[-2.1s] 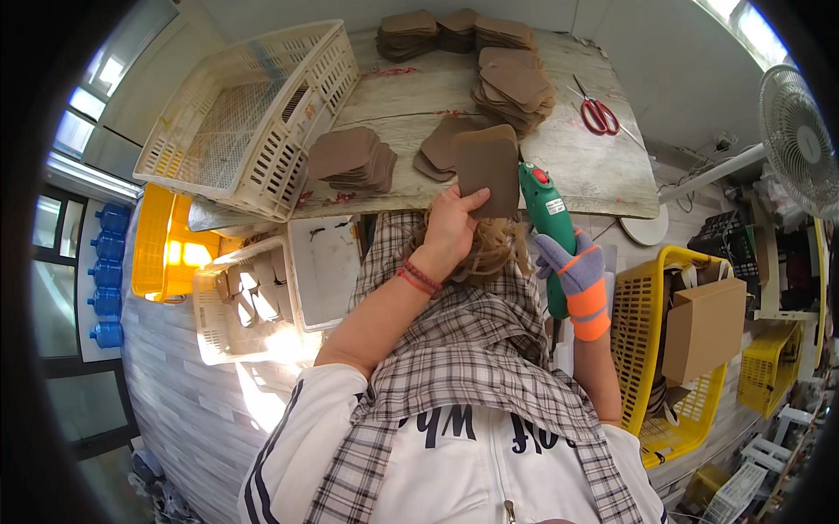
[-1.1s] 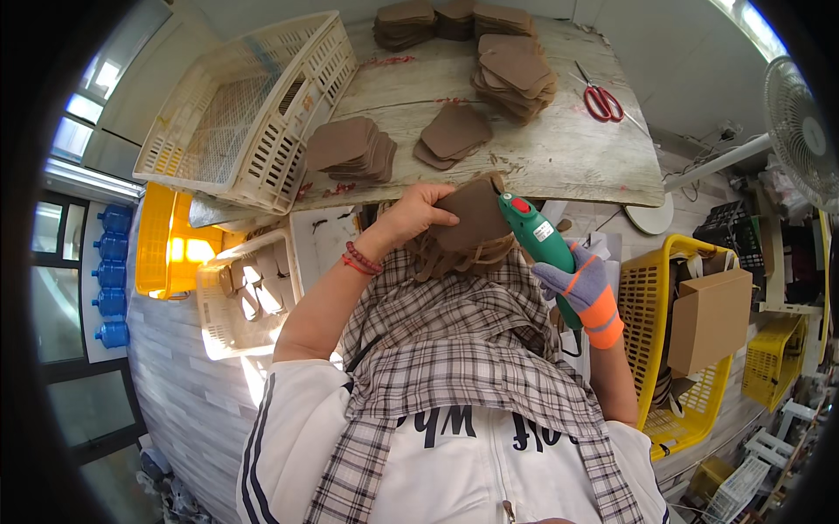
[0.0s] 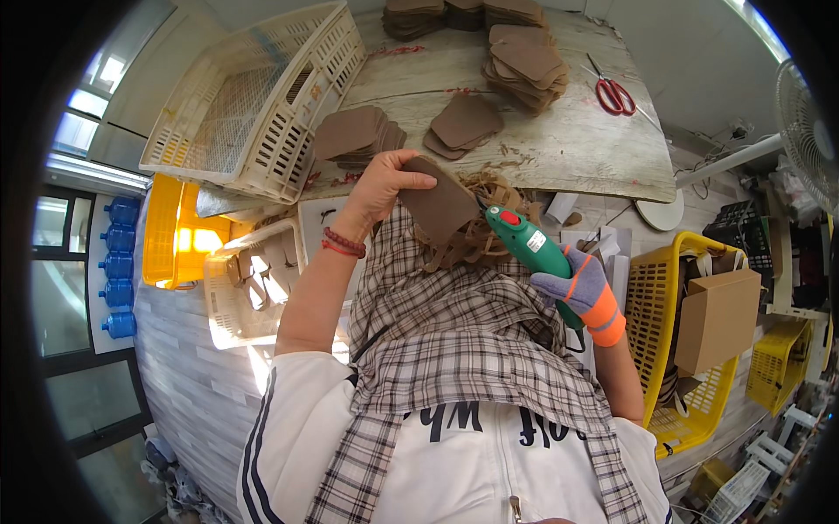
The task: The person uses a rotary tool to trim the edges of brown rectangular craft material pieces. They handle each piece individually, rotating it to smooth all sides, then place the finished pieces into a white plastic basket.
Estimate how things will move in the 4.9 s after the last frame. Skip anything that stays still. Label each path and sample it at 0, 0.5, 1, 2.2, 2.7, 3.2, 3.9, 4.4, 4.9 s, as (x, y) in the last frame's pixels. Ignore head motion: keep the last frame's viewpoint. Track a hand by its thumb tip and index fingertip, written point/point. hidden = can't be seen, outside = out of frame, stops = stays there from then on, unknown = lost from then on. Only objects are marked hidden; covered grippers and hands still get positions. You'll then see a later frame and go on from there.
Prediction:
green electric trimming tool: (530, 246) (522, 246) (516, 239) (543, 212) (548, 204) (552, 225) (523, 248) (509, 267) (505, 266)
brown rectangular piece: (440, 200) (450, 219) (457, 239) (466, 137) (484, 153) (449, 248) (447, 240) (426, 234) (435, 237)
left hand: (433, 182)/(436, 168) (451, 202)/(452, 191) (463, 225)/(473, 211) (471, 146)/(462, 129) (491, 165)/(490, 143) (432, 240)/(443, 211) (435, 223)/(441, 207) (420, 227)/(420, 207) (431, 228)/(436, 192)
right hand: (532, 280)/(540, 263) (522, 282)/(535, 259) (517, 273)/(529, 250) (530, 239)/(545, 231) (535, 231)/(550, 223) (541, 254)/(554, 241) (513, 279)/(531, 256) (505, 303)/(524, 268) (502, 303)/(522, 264)

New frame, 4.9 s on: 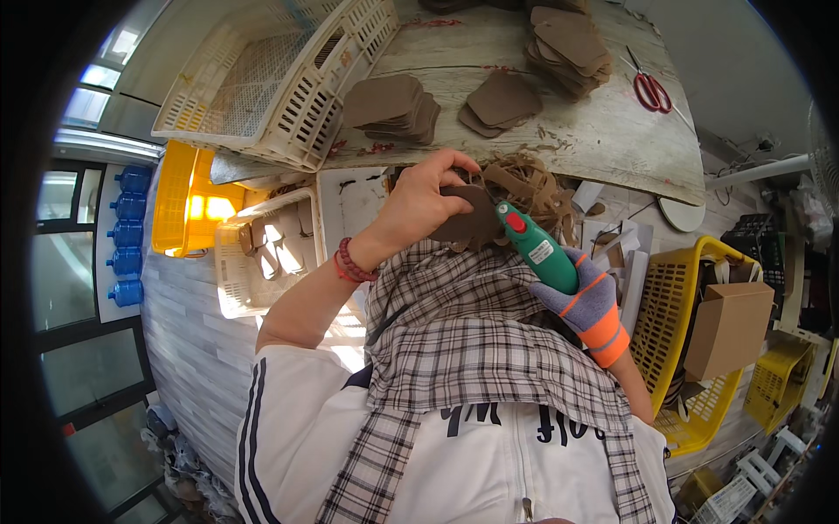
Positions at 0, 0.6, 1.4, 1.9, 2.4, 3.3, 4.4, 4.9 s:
green electric trimming tool: (537, 253) (537, 256) (569, 233) (578, 235) (582, 213) (593, 193) (593, 223) (584, 219)
brown rectangular piece: (467, 216) (461, 219) (370, 92) stops
brown rectangular piece: (503, 98) (503, 98) (503, 98) (508, 97) (498, 81) (523, 97) (515, 156) (510, 187)
left hand: (465, 207)/(473, 170) (459, 211)/(483, 148) (350, 93)/(328, 80) (486, 105)/(479, 85) (494, 103)/(485, 97) (525, 115)/(513, 96) (497, 168)/(507, 145) (495, 189)/(503, 169)
right hand: (533, 291)/(555, 252) (532, 294)/(555, 253) (558, 271)/(577, 247) (566, 263)/(584, 248) (571, 240)/(586, 231) (579, 222)/(587, 211) (586, 255)/(598, 237) (578, 252)/(586, 233)

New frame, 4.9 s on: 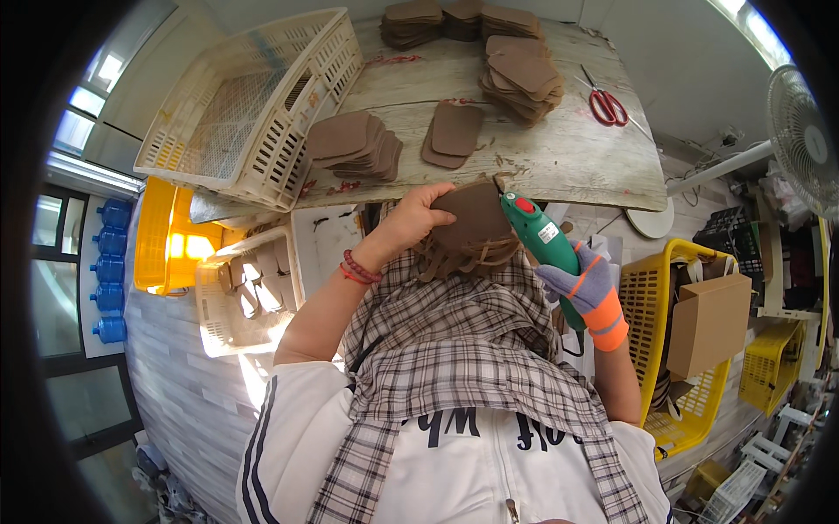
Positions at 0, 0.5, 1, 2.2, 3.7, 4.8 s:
green electric trimming tool: (543, 238) (534, 248) (520, 253) (517, 279) (536, 258) (539, 250)
brown rectangular piece: (469, 216) (445, 207) (453, 234) (428, 251) (331, 130) (335, 133)
left hand: (456, 219)/(463, 199) (435, 189)/(435, 176) (456, 222)/(457, 211) (429, 255)/(432, 235) (314, 127)/(296, 126) (456, 141)/(437, 128)
right hand: (539, 271)/(546, 251) (534, 282)/(542, 263) (521, 287)/(531, 264) (516, 312)/(528, 284) (531, 294)/(546, 271) (531, 277)/(545, 264)

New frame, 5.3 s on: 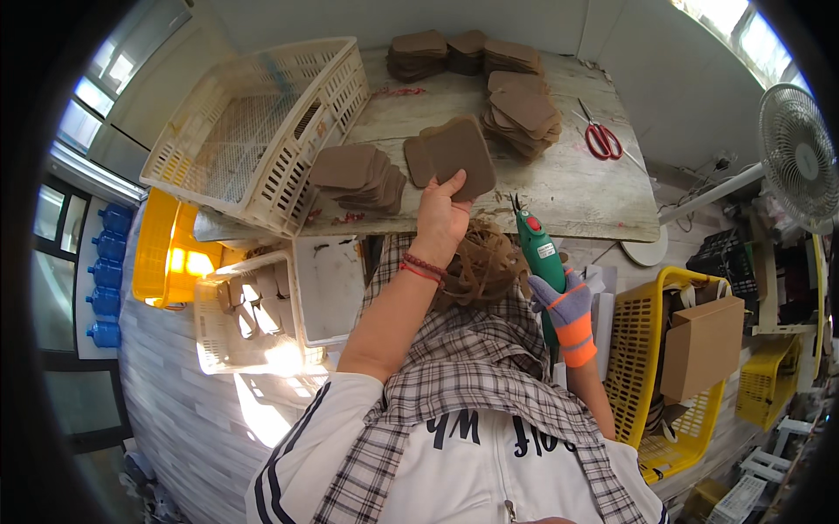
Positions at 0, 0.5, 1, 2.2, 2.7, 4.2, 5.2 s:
green electric trimming tool: (540, 254) (540, 249) (549, 245) (542, 275) (533, 287) (510, 308) (517, 315)
brown rectangular piece: (459, 160) (471, 162) (488, 183) (477, 252) (450, 252) (445, 310) (444, 294)
left hand: (461, 170)/(452, 157) (471, 176)/(460, 160) (492, 200)/(490, 181) (464, 260)/(478, 240) (440, 240)/(440, 225) (450, 297)/(454, 279) (447, 284)/(452, 276)
right hand: (531, 281)/(541, 271) (530, 277)/(540, 265) (537, 273)/(547, 261) (536, 306)/(547, 287) (533, 319)/(541, 301) (508, 339)/(520, 317) (515, 348)/(533, 311)

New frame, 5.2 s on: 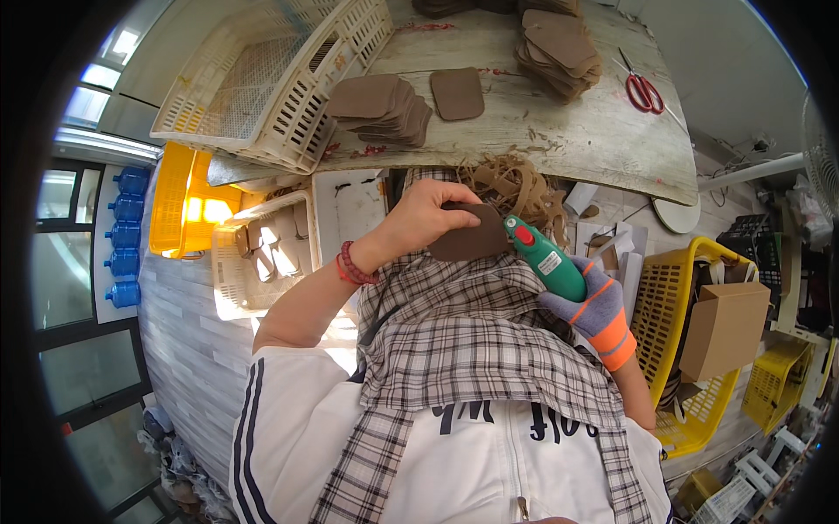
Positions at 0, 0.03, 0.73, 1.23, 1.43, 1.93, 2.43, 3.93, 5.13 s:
green electric trimming tool: (547, 263) (547, 263) (570, 245) (564, 245) (563, 244) (571, 242) (570, 217) (597, 207) (558, 230)
brown rectangular piece: (469, 233) (469, 233) (357, 96) stops
brown rectangular piece: (458, 94) (458, 94) (458, 94) (458, 94) (458, 94) (491, 103) (476, 91) (520, 149) (467, 180)
left hand: (473, 222)/(479, 214) (473, 223)/(478, 216) (339, 99)/(330, 90) (342, 90)/(321, 76) (463, 100)/(459, 94) (480, 116)/(463, 96) (482, 103)/(470, 94) (507, 165)/(512, 141) (456, 162)/(454, 148)
right hand: (542, 299)/(564, 261) (541, 299)/(564, 261) (559, 280)/(576, 256) (555, 277)/(571, 255) (553, 276)/(570, 255) (562, 270)/(578, 254) (561, 244)/(575, 235) (585, 235)/(595, 224) (558, 264)/(568, 246)

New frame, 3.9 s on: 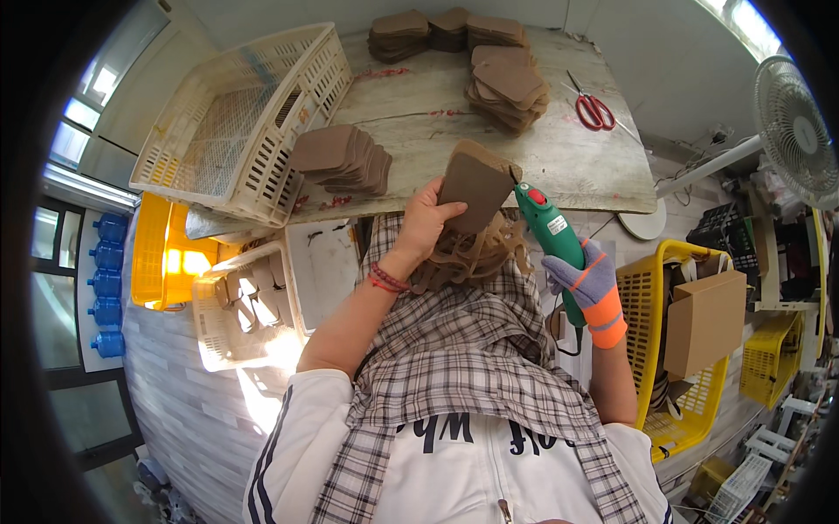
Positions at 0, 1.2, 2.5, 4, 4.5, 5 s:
green electric trimming tool: (553, 232) (519, 259) (506, 259) (536, 247) stops
brown rectangular piece: (476, 187) (428, 223) (448, 257) (311, 155) (333, 151) hidden
left hand: (465, 204)/(468, 180) (416, 206)/(414, 193) (452, 241)/(455, 229) (295, 144)/(293, 128) (322, 160)/(332, 114) (354, 175)/(352, 137)
right hand: (544, 260)/(554, 248) (522, 291)/(531, 273) (508, 293)/(520, 270) (530, 277)/(539, 264) (533, 274)/(541, 262) (527, 268)/(534, 262)

